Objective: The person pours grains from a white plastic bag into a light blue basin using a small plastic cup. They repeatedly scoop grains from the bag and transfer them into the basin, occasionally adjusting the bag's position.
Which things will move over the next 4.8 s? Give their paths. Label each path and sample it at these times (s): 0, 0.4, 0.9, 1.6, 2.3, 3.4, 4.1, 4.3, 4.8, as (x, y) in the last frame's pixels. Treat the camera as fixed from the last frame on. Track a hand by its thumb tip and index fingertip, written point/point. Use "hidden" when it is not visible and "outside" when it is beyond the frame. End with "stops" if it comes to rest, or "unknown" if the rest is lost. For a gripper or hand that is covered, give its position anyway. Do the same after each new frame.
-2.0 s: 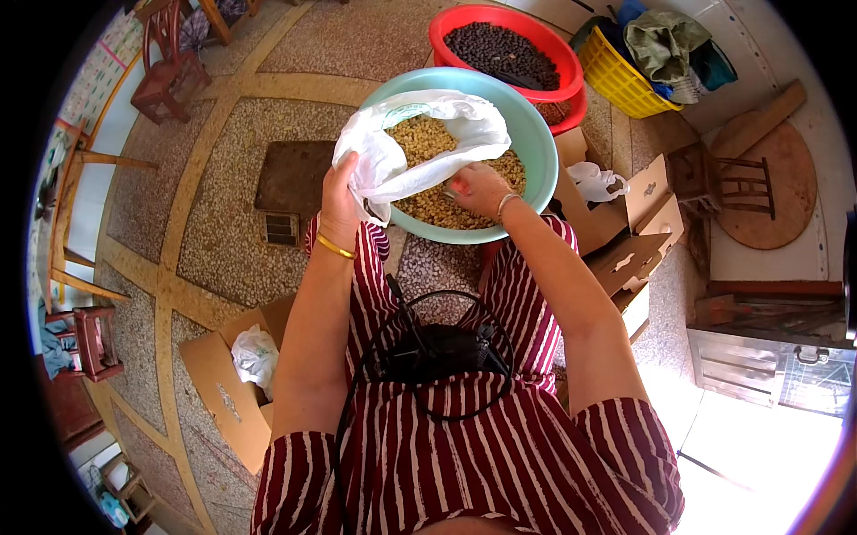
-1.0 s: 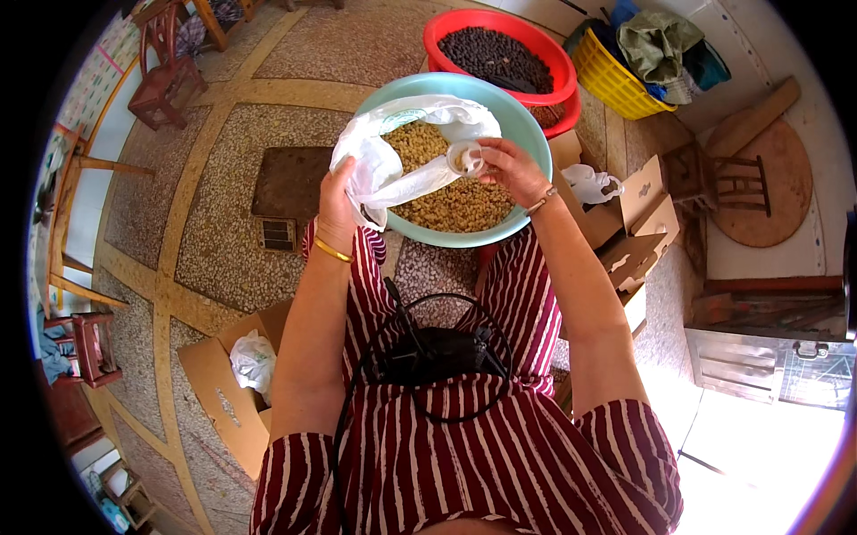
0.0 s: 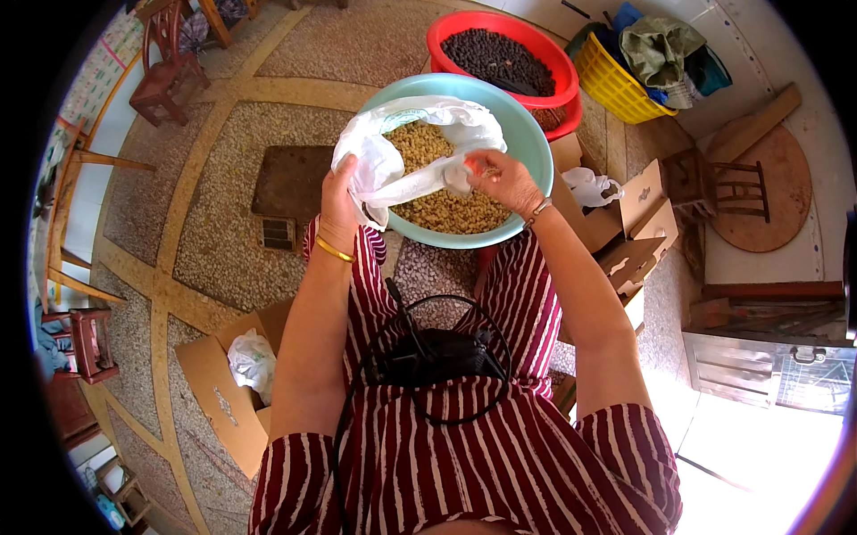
small clear plastic cup: (465, 174) (461, 188) (457, 194) (465, 156) (462, 118) (454, 196) (461, 194) (475, 186) (462, 151)
left hand: (349, 155)/(366, 144) (348, 155)/(367, 145) (348, 155)/(367, 146) (348, 155)/(366, 147) (351, 157)/(366, 147) (357, 162)/(373, 153) (358, 161)/(375, 152) (358, 160)/(374, 152) (370, 164)/(376, 154)
right hand: (468, 178)/(471, 160) (462, 186)/(466, 178) (463, 186)/(464, 182) (485, 148)/(477, 142) (467, 141)/(471, 107) (453, 202)/(456, 187) (473, 183)/(468, 181) (491, 175)/(477, 174) (477, 147)/(475, 139)

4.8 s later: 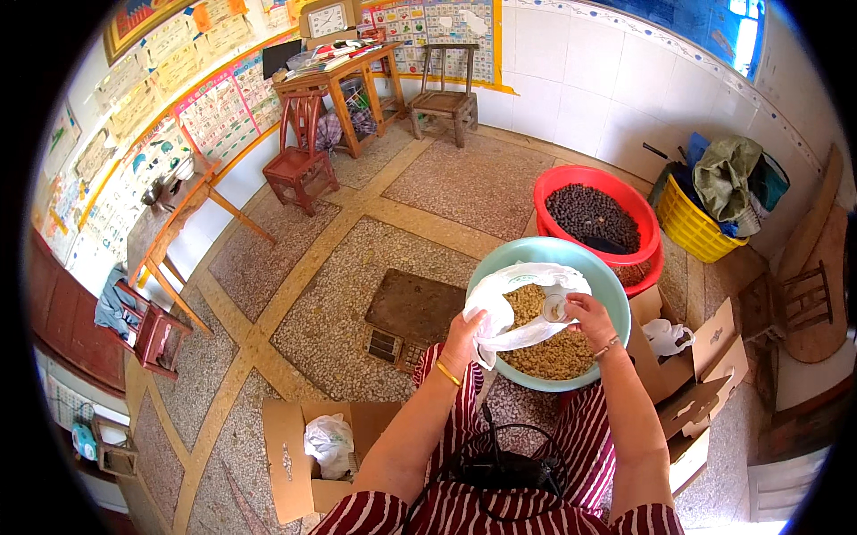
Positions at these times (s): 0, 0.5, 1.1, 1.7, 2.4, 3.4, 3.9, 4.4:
small clear plastic cup: (556, 309) (546, 296) (557, 346) (540, 340) (548, 349) (542, 291) (553, 331) (543, 340)
left hand: (483, 312)/(488, 304) (487, 316)/(489, 308) (477, 308)/(478, 296) (471, 305)/(479, 296) stops
right hand: (567, 306)/(567, 298) (548, 314)/(546, 292) (566, 342)/(566, 334) (540, 343)/(545, 332) (558, 341)/(552, 337) (546, 308)/(544, 280) (554, 337)/(561, 318) (544, 346)/(545, 331)

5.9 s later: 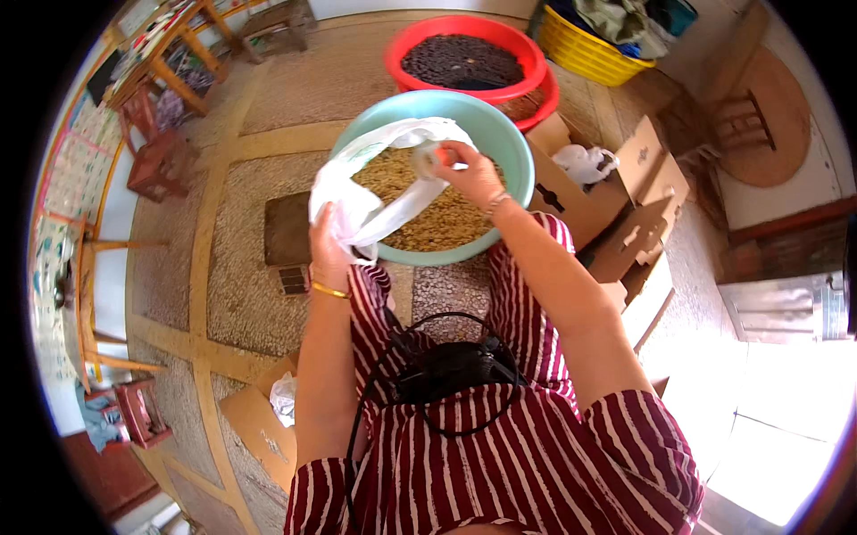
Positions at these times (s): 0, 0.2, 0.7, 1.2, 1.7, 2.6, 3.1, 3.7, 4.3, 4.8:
small clear plastic cup: (430, 159) (413, 164) (423, 151) (440, 212) (431, 212) (436, 168) (416, 149) (460, 194) (468, 191) (467, 194)
right hand: (435, 166)/(443, 148) (418, 182)/(418, 152) (426, 175)/(433, 136) (443, 220)/(441, 201) (434, 225)/(433, 208) (440, 169)/(444, 154) (430, 171)/(421, 137) (466, 198)/(463, 178) stops

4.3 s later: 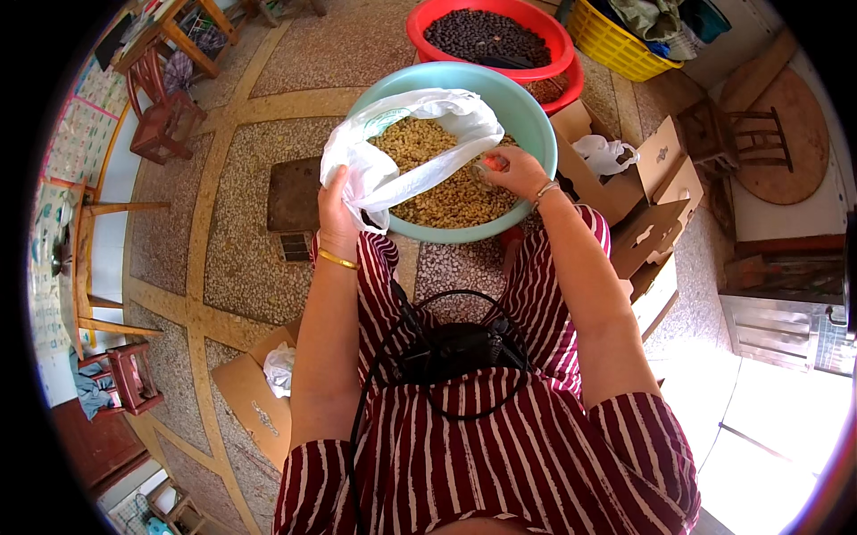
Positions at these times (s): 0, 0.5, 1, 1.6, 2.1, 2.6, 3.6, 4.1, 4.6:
small clear plastic cup: (486, 169) (485, 172) (470, 186) (463, 142) (435, 129) (461, 165) (464, 189) (463, 139) (428, 111)
right hand: (486, 174)/(488, 156) (480, 177)/(486, 157) (478, 177)/(474, 171) (478, 137)/(475, 129) (445, 152)/(436, 120) (473, 162)/(469, 144) (474, 175)/(466, 174) (479, 128)/(472, 124) (440, 134)/(426, 106)

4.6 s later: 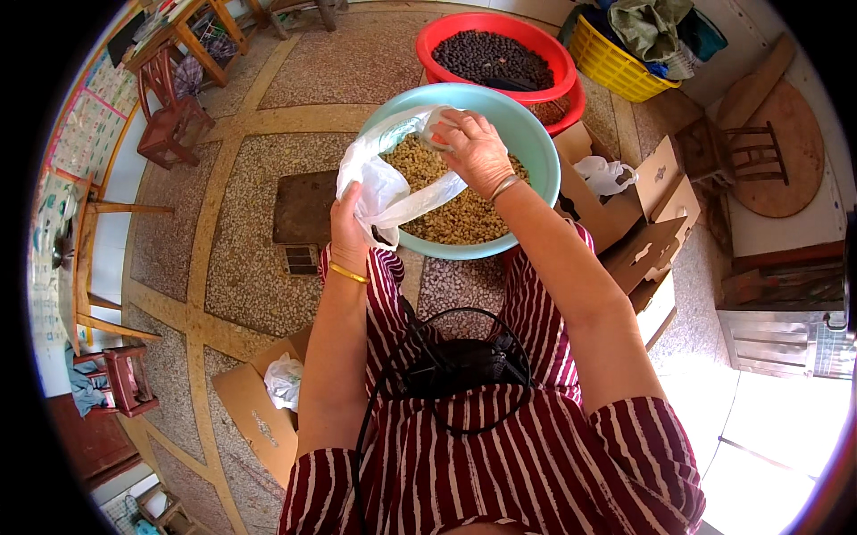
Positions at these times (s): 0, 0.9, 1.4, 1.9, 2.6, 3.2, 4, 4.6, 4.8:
small clear plastic cup: (438, 131) (467, 194) (468, 202) (478, 194) (436, 133) (481, 165) (466, 197) (470, 157) (445, 140)
right hand: (448, 154)/(437, 126) (470, 197)/(471, 184) (464, 212)/(465, 195) (491, 183)/(475, 180) (447, 156)/(431, 125) (492, 178)/(485, 155) (472, 195)/(466, 186) (479, 149)/(476, 142) (449, 158)/(441, 139)

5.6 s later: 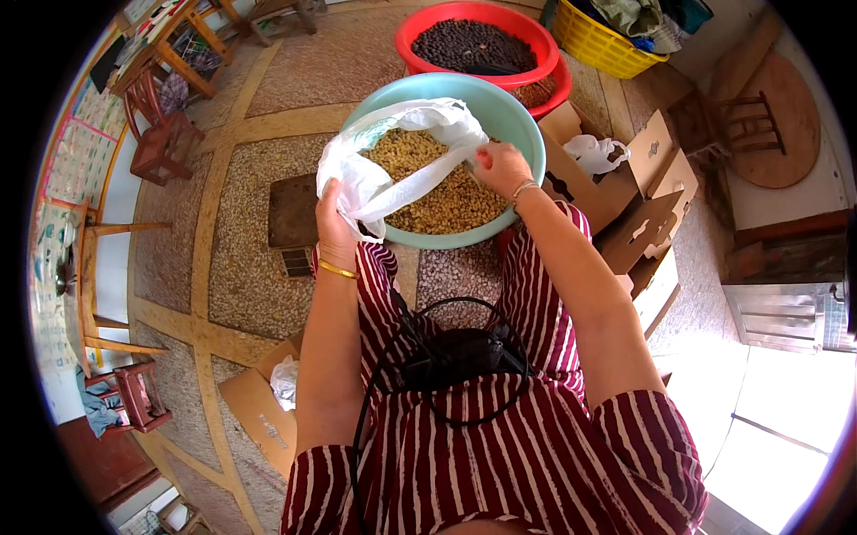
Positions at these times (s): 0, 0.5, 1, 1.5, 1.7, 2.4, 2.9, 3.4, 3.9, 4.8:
small clear plastic cup: (478, 166) (461, 188) (465, 183) (453, 144) (436, 139) (448, 147) (459, 181) (450, 201) (458, 172) (413, 118)
right hand: (476, 167)/(479, 158) (458, 196)/(459, 185) (475, 162)/(464, 168) (456, 152)/(461, 129) (441, 153)/(443, 127) (455, 156)/(457, 133) (460, 186)/(462, 173) (455, 193)/(454, 187) (475, 154)/(453, 158) (428, 140)/(412, 110)

